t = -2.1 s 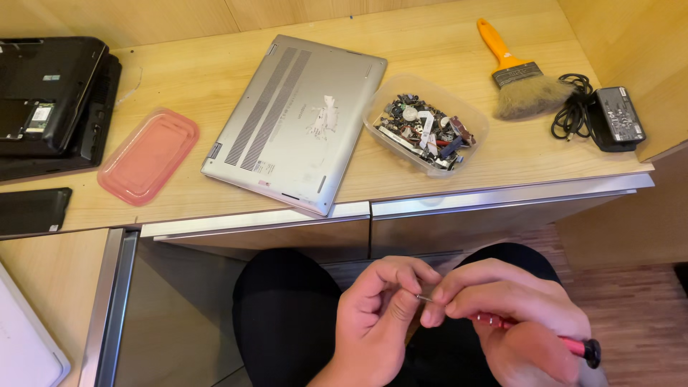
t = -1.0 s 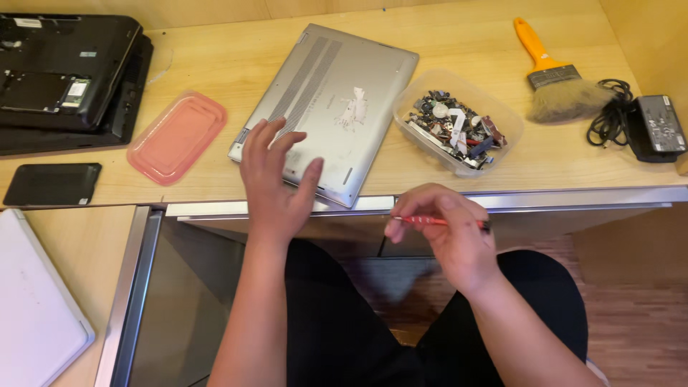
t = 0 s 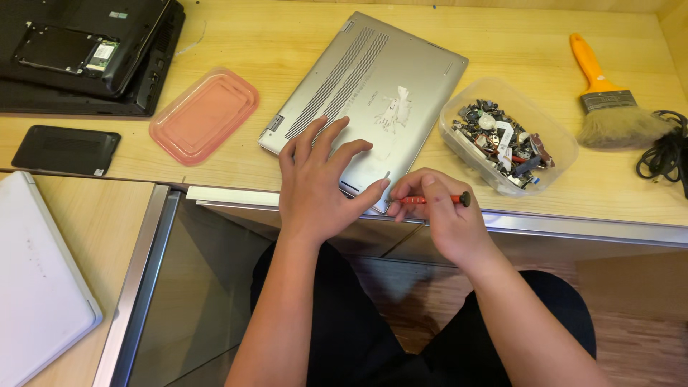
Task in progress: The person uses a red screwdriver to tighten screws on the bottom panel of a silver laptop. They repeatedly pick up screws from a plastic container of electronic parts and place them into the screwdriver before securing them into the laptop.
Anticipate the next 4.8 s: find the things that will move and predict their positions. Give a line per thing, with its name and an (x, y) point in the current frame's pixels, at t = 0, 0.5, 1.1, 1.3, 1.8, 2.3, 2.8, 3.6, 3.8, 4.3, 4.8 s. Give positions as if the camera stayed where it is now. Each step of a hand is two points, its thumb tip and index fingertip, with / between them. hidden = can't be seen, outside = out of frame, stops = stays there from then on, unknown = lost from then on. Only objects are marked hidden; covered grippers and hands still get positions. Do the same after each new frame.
red screwdriver: (424, 200) (433, 205) (423, 196) (424, 193) (422, 196) (410, 194) (422, 190) (431, 194) (414, 199) hidden hidden
left hand: (382, 184)/(368, 150) (382, 184)/(365, 151) (381, 184)/(365, 151) (381, 184)/(363, 150) (382, 183)/(361, 147) (383, 184)/(363, 147) (382, 184)/(362, 147) (385, 185)/(365, 147) (385, 186)/(364, 148) (385, 220)/(366, 149) (384, 220)/(366, 150)
right hand: (428, 174)/(399, 196) (395, 197)/(406, 177) (399, 204)/(400, 190) (407, 193)/(404, 183) (398, 201)/(399, 187) (395, 201)/(394, 183) (393, 196)/(415, 185) (399, 189)/(419, 199) (402, 209)/(398, 196) (418, 212)/(423, 217) (420, 202)/(429, 209)

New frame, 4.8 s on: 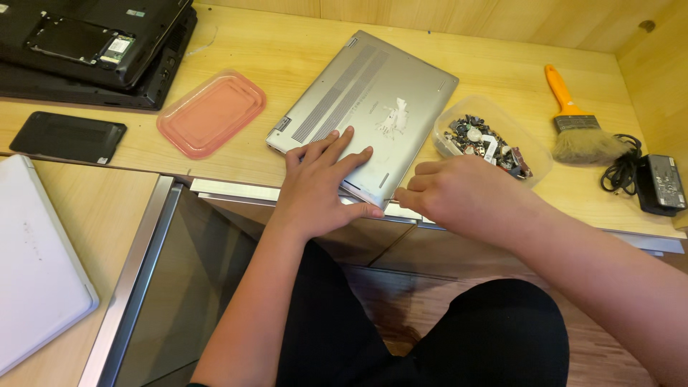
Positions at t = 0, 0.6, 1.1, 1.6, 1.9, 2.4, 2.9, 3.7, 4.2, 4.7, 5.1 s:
red screwdriver: hidden (505, 153) (596, 160) (595, 152) (583, 157) (594, 151) (560, 184) outside outside (516, 349) (508, 365)
silver laptop: (363, 118) (366, 117) (367, 114) (367, 114) (372, 112) (382, 111) (410, 122) stops
clear plastic container of electronic parts: (491, 140) (491, 140) (491, 140) (491, 140) (491, 140) (491, 140) (540, 183) (531, 326) (533, 325) (537, 332) (541, 334)
left hand: (385, 217)/(370, 153) (389, 200)/(368, 167) unknown
right hand: (419, 201)/(427, 208) (476, 149)/(477, 135) (589, 144)/(589, 138) (575, 144)/(578, 137) (574, 141)/(575, 136) (596, 146)/(591, 140) (554, 195)/(543, 184) outside/(572, 381) outside (526, 359)/(523, 354) (524, 380)/(516, 370)

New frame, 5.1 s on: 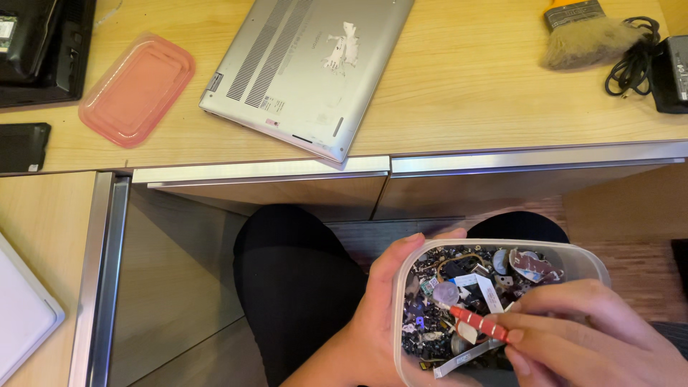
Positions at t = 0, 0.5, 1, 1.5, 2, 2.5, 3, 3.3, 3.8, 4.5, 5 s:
red screwdriver: (489, 328) (496, 302) (497, 331) (501, 316) (503, 297) (507, 302) (516, 295) (535, 295) (505, 310) (511, 296) (601, 257)
clear plastic container of electronic parts: (499, 316) (502, 318) (504, 313) (503, 314) (497, 311) (500, 315) (502, 320) (502, 317) (499, 322) (501, 310) (494, 206)
left hand: outside/(418, 244) outside/(425, 245) outside/(424, 243) outside/(425, 244) outside/(422, 242) outside/(422, 246) outside/(420, 244) outside/(411, 242) outside/(416, 249) outside/(417, 237) (489, 276)/(414, 152)
right hand: (508, 343)/(499, 332) (511, 309)/(500, 295) (514, 349)/(512, 336) (519, 317)/(508, 312) (518, 309)/(516, 301) (524, 317)/(524, 303) (534, 307)/(536, 297) (555, 301)/(553, 305) (518, 312)/(532, 317) (524, 302)/(536, 302) (600, 247)/(614, 249)

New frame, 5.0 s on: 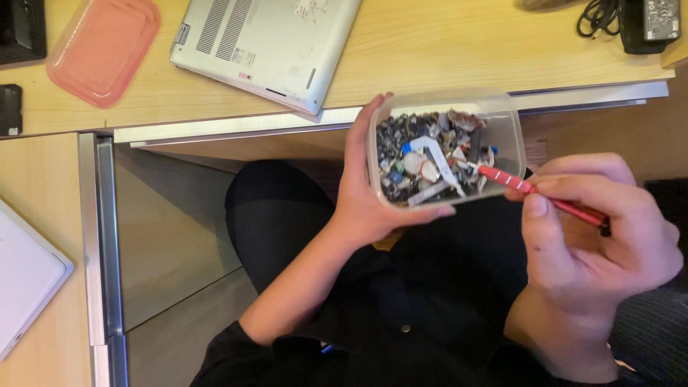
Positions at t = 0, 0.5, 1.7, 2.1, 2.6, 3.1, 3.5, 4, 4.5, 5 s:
red screwdriver: (532, 191) (569, 67) (521, 31) (524, 88) (505, 137) (505, 150) (495, 133) (456, 68) (437, 99) (417, 130)
silver laptop: (271, 30) (271, 30) (271, 30) (271, 30) (271, 30) (271, 30) (271, 30) outside outside outside
clear plastic container of electronic parts: (445, 151) (457, 16) outside outside outside outside outside outside outside outside
left hand: (444, 214)/(378, 101) (460, 71)/outside (424, 14)/(429, 14) (431, 66)/(420, 63) (434, 120)/(412, 115) (429, 123)/(418, 123) (416, 103)/(417, 103) (327, 109)/(317, 106) (354, 52)/(340, 49) (254, 86)/(242, 87)
right hand: (531, 182)/(544, 184) (576, 60)/(592, 64) (523, 22)/(526, 27) (544, 86)/(537, 88) (516, 137)/(527, 136) (516, 148)/(524, 143) (479, 135)/(530, 116) (459, 52)/(466, 33) (405, 37)/outside (468, 9)/outside

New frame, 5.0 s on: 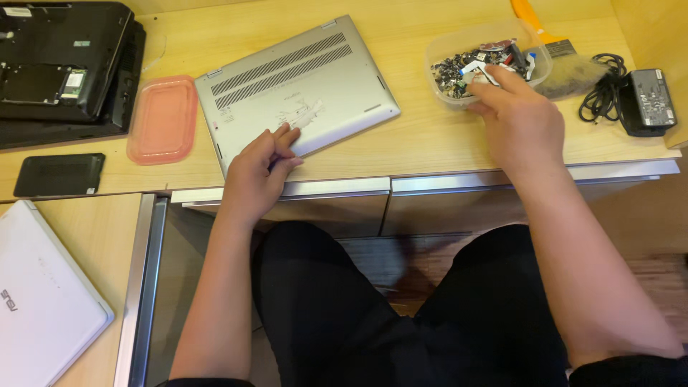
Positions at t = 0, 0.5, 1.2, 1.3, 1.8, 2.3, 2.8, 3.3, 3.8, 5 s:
red screwdriver: (442, 205) (424, 234) (473, 234) (483, 225) (449, 187) (415, 157) (410, 147) (411, 164) (419, 165) (415, 141)
silver laptop: (295, 97) (292, 102) (292, 102) (292, 102) (306, 115) (290, 116) (286, 117) stops
left hand: (296, 163)/(287, 164) (399, 225)/(388, 227) (426, 234)/(417, 209) (395, 172)/(369, 122) (378, 180)/(373, 138) (376, 180)/(368, 141) stops
right hand: (481, 103)/(471, 90) (397, 229)/(392, 223) (444, 240)/(443, 236) (452, 230)/(453, 224) (427, 183)/(425, 178) (405, 167)/(402, 155) (401, 162)/(400, 151) (406, 168)/(405, 158) (401, 161)/(404, 159) (393, 166)/(399, 158)

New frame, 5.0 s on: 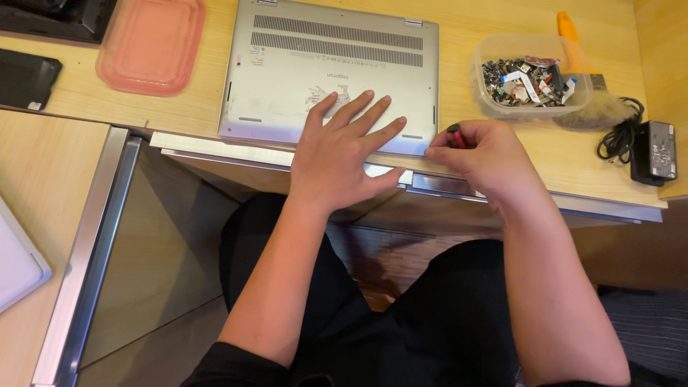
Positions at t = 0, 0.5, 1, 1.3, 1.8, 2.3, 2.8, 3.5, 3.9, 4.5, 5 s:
red screwdriver: (455, 137) (465, 135) (466, 136) (480, 140) (483, 148) (481, 152) (466, 151) (463, 144) (453, 153) (470, 150) (468, 152)
right hand: (425, 157)/(432, 150) (426, 157)/(432, 145) (422, 161)/(429, 147) (472, 119)/(456, 123) (490, 148)/(467, 146) (478, 151)/(458, 152) (444, 147)/(460, 143) (448, 151)/(445, 135) (447, 155)/(441, 144) (445, 147)/(452, 129) (444, 156)/(446, 128)

